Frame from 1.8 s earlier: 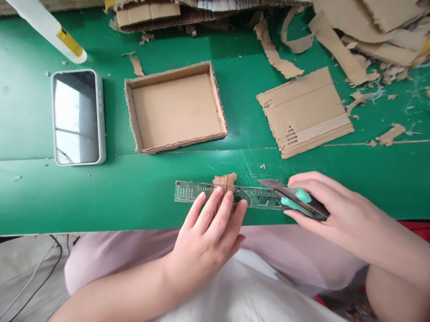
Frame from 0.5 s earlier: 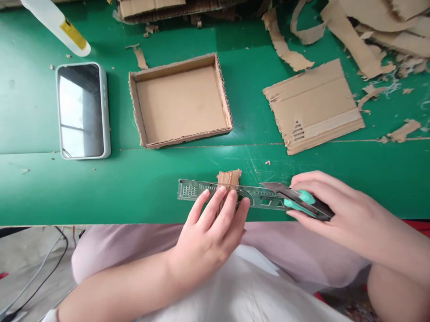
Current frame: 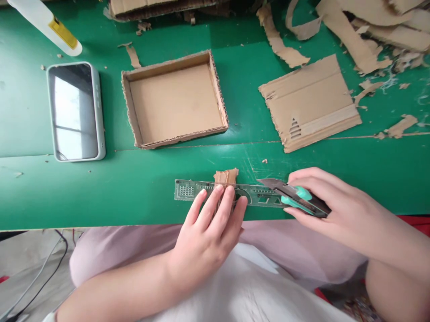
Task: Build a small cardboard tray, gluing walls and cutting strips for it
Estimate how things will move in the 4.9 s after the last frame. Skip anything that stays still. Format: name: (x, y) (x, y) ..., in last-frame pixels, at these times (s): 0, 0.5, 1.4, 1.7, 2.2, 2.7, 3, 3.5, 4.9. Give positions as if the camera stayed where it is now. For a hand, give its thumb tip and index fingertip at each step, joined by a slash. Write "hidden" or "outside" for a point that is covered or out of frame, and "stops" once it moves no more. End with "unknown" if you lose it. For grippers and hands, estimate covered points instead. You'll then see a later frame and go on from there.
black and teal utility knife: (299, 198) (297, 198) (298, 197) (298, 198) (288, 198) (287, 196) (285, 197) (268, 188) (259, 183)
left hand: (237, 226)/(244, 201) (237, 226)/(245, 201) (240, 228)/(245, 201) (241, 229)/(245, 201) (245, 231)/(243, 198) (244, 232)/(243, 198) (243, 232)/(243, 198) (247, 235)/(243, 198) (243, 228)/(243, 197)
right hand: (288, 201)/(287, 193) (289, 201)/(286, 193) (288, 202)/(286, 194) (288, 201)/(286, 193) (281, 204)/(279, 189) (280, 200)/(279, 188) (281, 200)/(278, 189) (269, 199)/(276, 190) (264, 190)/(276, 188)

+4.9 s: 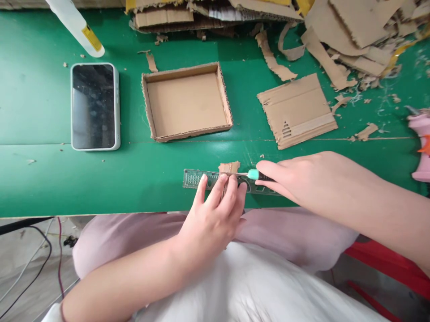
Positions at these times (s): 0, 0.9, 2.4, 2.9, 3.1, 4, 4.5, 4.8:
black and teal utility knife: (258, 174) (267, 177) (255, 177) (257, 177) (262, 178) (259, 175) (262, 175) (263, 176)
left hand: (244, 214)/(244, 187) (241, 212)/(244, 187) (238, 208)/(244, 187) (234, 207)/(244, 187) (233, 206)/(244, 187) (232, 206)/(243, 186) (235, 207)/(242, 188) (236, 206)/(243, 188)
right hand: (262, 179)/(272, 178) (271, 181)/(282, 181) (263, 180)/(264, 177) (269, 180)/(270, 179) (275, 180)/(275, 180) (273, 178)/(270, 176) (276, 178)/(274, 179) (276, 179)/(275, 179)

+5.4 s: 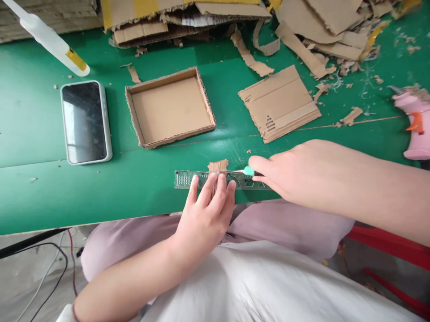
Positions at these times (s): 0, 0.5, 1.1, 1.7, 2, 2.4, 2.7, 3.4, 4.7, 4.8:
black and teal utility knife: (253, 172) (252, 173) (249, 174) (253, 175) (253, 177) (257, 179) (255, 178) (245, 176) (236, 177) (237, 180)
right hand: (262, 174)/(263, 173) (262, 174)/(264, 172) (272, 177)/(261, 174) (266, 174)/(266, 175) (269, 176)/(263, 176) (268, 175)/(265, 174) (266, 176)/(264, 175) (258, 174)/(260, 171) (253, 175)/(250, 172) (254, 175)/(249, 172)

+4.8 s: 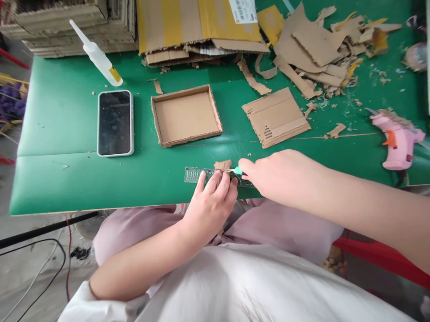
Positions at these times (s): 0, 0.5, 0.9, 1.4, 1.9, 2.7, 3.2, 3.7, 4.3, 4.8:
clear plastic ruler: (224, 177) (224, 176) (224, 177) (224, 175) (231, 169) (246, 151) (252, 149) stops
black and teal utility knife: (241, 171) (242, 171) (251, 172) (254, 181) (270, 172) (233, 163) (232, 180) stops
narrow cardboard strip: (223, 166) (223, 166) (223, 166) (225, 167) (221, 173) (192, 161) (201, 172) (209, 199) (207, 190) (206, 198)
left hand: (230, 195)/(234, 181) (229, 194)/(234, 179) (228, 194)/(234, 180) (222, 196)/(233, 181) (203, 204)/(215, 187) (164, 175)/(177, 163) (196, 189)/(191, 170) (219, 210)/(207, 202) (216, 208)/(198, 189) (207, 202)/(211, 186)
right hand: (254, 173)/(250, 171) (255, 173)/(253, 171) (255, 176)/(259, 172) (249, 187)/(250, 171) (260, 177)/(269, 168) (235, 164)/(240, 148) (217, 165)/(217, 165) (217, 193)/(228, 196) (207, 199)/(201, 177) (210, 201)/(200, 196)

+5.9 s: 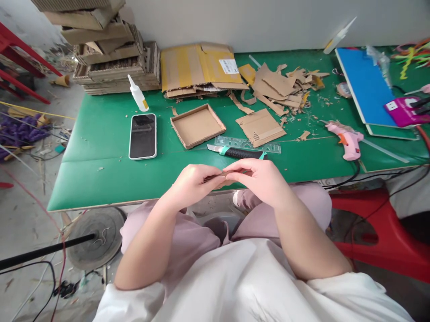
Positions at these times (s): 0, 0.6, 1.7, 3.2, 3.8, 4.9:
narrow cardboard strip: (222, 179) (222, 184) (218, 181) (256, 139) (257, 163) (198, 134)
shallow cardboard tray: (198, 126) (198, 126) (198, 126) (197, 129) (192, 138) (209, 148)
left hand: (226, 177)/(225, 184) (226, 177)/(224, 184) (229, 187)/(221, 193) (177, 129)/(181, 121) (167, 134)/(177, 128) (181, 137)/(187, 132)
right hand: (226, 175)/(221, 174) (226, 175)/(224, 178) (227, 183)/(226, 184) (250, 143)/(249, 139) (267, 164)/(258, 157) (206, 136)/(209, 139)

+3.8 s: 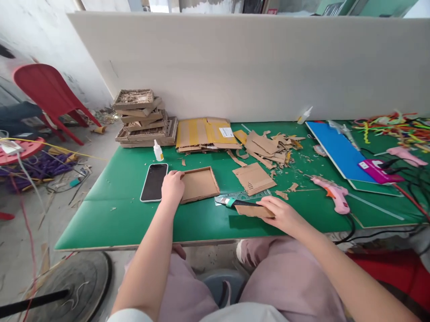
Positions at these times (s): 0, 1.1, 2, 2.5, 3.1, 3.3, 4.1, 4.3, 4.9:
narrow cardboard strip: (254, 211) (202, 182) (204, 180) (205, 180) (205, 179) stops
shallow cardboard tray: (197, 184) (210, 196) stops
left hand: (177, 180)/(185, 174) (187, 184)/(193, 179) (187, 183)/(191, 179) (187, 184)/(192, 179) (188, 182)/(191, 178) (187, 182)/(191, 178) (188, 184)/(189, 179) (188, 184)/(189, 179) (195, 184)/(193, 181)
right hand: (263, 213)/(255, 206) (208, 183)/(211, 186) (218, 178)/(215, 179) (218, 177)/(215, 180) (220, 174)/(215, 172) (223, 172)/(219, 174) (219, 173)/(217, 175) (218, 174)/(217, 175) (213, 173)/(214, 172)

